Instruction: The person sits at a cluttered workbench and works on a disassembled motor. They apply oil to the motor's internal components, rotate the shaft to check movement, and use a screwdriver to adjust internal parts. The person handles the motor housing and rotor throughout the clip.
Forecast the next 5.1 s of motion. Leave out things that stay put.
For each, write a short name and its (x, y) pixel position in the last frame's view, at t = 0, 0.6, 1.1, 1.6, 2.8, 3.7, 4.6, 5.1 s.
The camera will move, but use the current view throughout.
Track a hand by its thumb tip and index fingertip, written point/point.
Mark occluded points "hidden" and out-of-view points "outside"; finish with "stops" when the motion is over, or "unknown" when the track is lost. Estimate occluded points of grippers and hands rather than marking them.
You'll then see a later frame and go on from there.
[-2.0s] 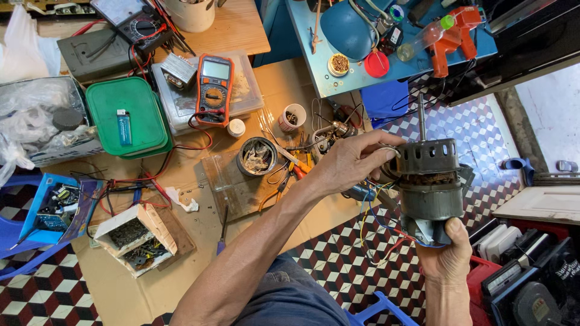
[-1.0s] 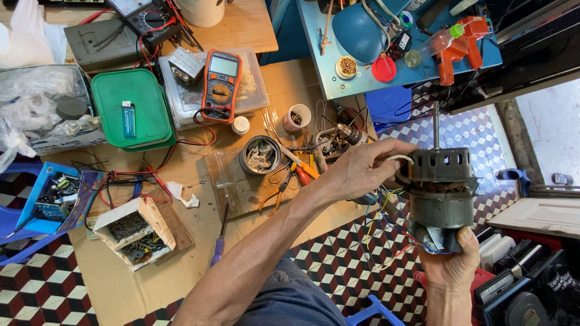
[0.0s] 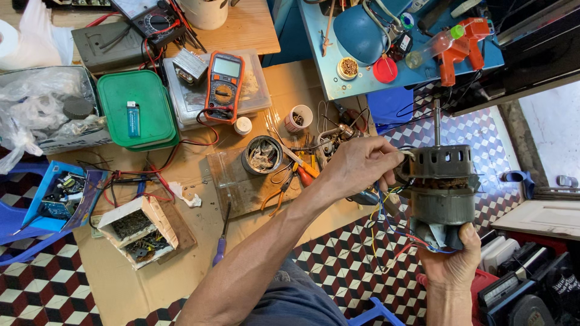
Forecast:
grey fan motor with attached black stand: (440, 190) (434, 188) (406, 188) (389, 197) (382, 201) (368, 199) (358, 195) (308, 197)
left hand: (399, 158)/(397, 164) (402, 144)/(397, 146) (436, 156)/(391, 155) (404, 151)/(369, 164) (392, 160)/(359, 171) (377, 171)/(350, 174) (364, 166)/(345, 172) (301, 158)/(301, 176)
right hand: (466, 227)/(451, 204) (459, 225)/(442, 197) (429, 214)/(415, 201) (408, 229)/(392, 213) (392, 232)/(386, 212) (376, 231)/(380, 203) (364, 228)/(369, 201) (306, 224)/(320, 201)

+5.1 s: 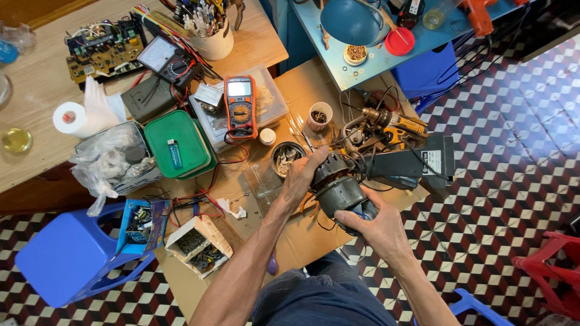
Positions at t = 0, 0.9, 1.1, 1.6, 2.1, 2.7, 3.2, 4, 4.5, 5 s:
grey fan motor with attached black stand: (339, 188) (328, 189) (362, 181) (474, 151) (489, 105) (406, 103) (335, 138) (331, 141) (335, 131) (342, 126)
left hand: (323, 151)/(330, 168) (311, 151)/(319, 168) (349, 140)/(348, 158) (498, 95)/(438, 133) (525, 36)/(449, 91) (409, 39)/(361, 94) (319, 96)/(304, 136) (309, 105)/(302, 127) (301, 104)/(303, 116) (305, 99)/(309, 114)
right hand: (339, 216)/(354, 190) (331, 219)/(340, 193) (374, 212)/(374, 184) (513, 179)/(491, 160) (532, 125)/(493, 116) (450, 116)/(408, 111) (367, 146)/(346, 146) (365, 146)/(346, 146) (372, 133)/(355, 136) (378, 120)/(354, 115)

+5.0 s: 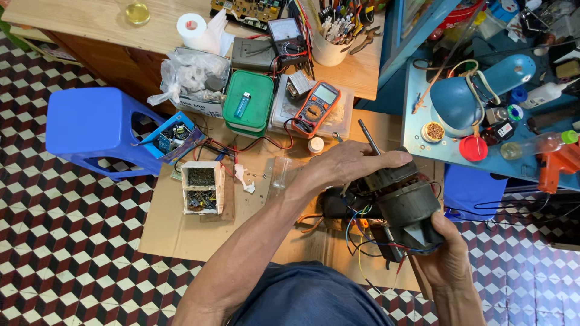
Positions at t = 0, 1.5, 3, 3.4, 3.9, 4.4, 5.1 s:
grey fan motor with attached black stand: (404, 199) (408, 196) (387, 209) (392, 210) (393, 209) (389, 212) (397, 202)
left hand: (403, 161)/(382, 172) (364, 212)/(374, 156) (333, 201)/(360, 162) (346, 175)/(356, 146) (357, 138)/(350, 154) (357, 146)/(357, 158) (383, 162)/(382, 165)
right hand: (437, 216)/(415, 197) (444, 216)/(418, 200) (418, 231)/(390, 221) (421, 230)/(394, 222) (421, 231)/(395, 224) (419, 230)/(395, 223) (425, 222)/(401, 218)

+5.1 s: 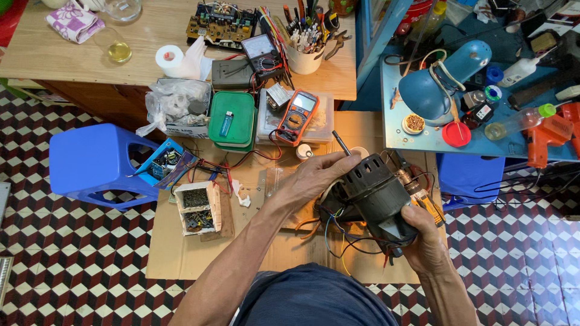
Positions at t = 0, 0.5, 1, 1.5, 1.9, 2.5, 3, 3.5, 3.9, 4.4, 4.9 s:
grey fan motor with attached black stand: (378, 196) (374, 194) (382, 184) (388, 183) (384, 189) (373, 197) (358, 187) (339, 177) (318, 175) (306, 168) (311, 158)
left hand: (353, 159)/(358, 162) (354, 161)/(361, 163) (359, 174)/(351, 142) (340, 199)/(354, 144) (339, 202)/(362, 154) (358, 214)/(352, 167) (342, 192)/(338, 155) (321, 183)/(321, 148) (299, 167)/(300, 148) (287, 158)/(289, 141) (300, 150)/(295, 132)
right hand: (409, 211)/(388, 210) (406, 209)/(389, 199) (414, 192)/(393, 182) (421, 186)/(400, 176) (414, 193)/(395, 183) (402, 199)/(379, 194) (403, 174)/(355, 187) (363, 181)/(345, 180) (339, 181)/(319, 186) (327, 171)/(307, 173) (340, 157)/(317, 161)

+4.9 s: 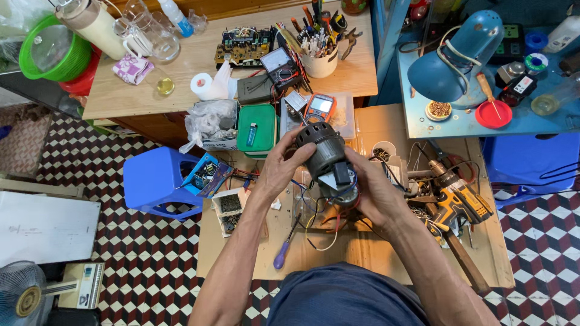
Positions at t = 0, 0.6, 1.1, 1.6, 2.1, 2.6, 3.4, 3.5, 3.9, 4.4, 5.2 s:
grey fan motor with attached black stand: (324, 155) (317, 153) (290, 151) (298, 146) (316, 143) (345, 160) (352, 157) (352, 156) (347, 153) (340, 160) (306, 134)
left hand: (311, 148)/(309, 131) (299, 142)/(300, 129) (269, 139)/(274, 131) (277, 137)/(278, 128) (301, 141)/(290, 129) (339, 165)/(320, 142) (353, 164)/(328, 139) (353, 163)/(327, 138) (346, 160)/(323, 137) (326, 159)/(308, 140) (271, 136)/(278, 127)
right hand: (351, 150)/(331, 157) (377, 150)/(346, 161) (372, 181)/(392, 147) (355, 189)/(373, 149) (355, 208)/(388, 170) (357, 186)/(378, 135) (368, 133)/(366, 134) (366, 133)/(365, 134) (364, 127)/(358, 131) (392, 184)/(384, 175) (362, 189)/(378, 181)

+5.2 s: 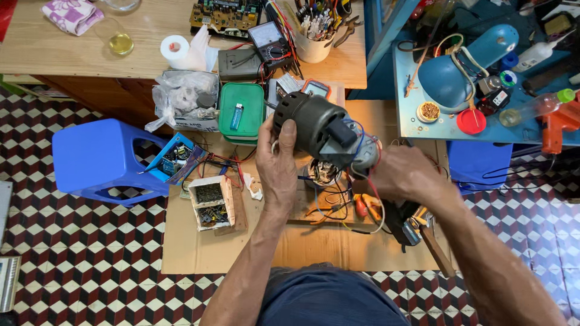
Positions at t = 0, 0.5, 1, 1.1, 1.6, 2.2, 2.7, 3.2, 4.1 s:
grey fan motor with attached black stand: (317, 127) (332, 166) (332, 167) (332, 167) (340, 164) (324, 171) (331, 175) (335, 171) (320, 161)
left hand: (289, 128)/(288, 116) (305, 166)/(312, 167) (306, 176)/(315, 175) (308, 176)/(316, 174) (312, 172)/(321, 171) (312, 190)/(304, 171) (328, 191)/(325, 155) (331, 190)/(325, 155) (264, 218)/(259, 213)
right hand: (365, 187)/(378, 180) (385, 200)/(388, 185) (387, 194)/(395, 178) (382, 196)/(397, 177) (388, 201)/(404, 177) (382, 196)/(384, 196) (374, 195)/(375, 188) (376, 176)/(377, 158) (380, 198)/(384, 179)

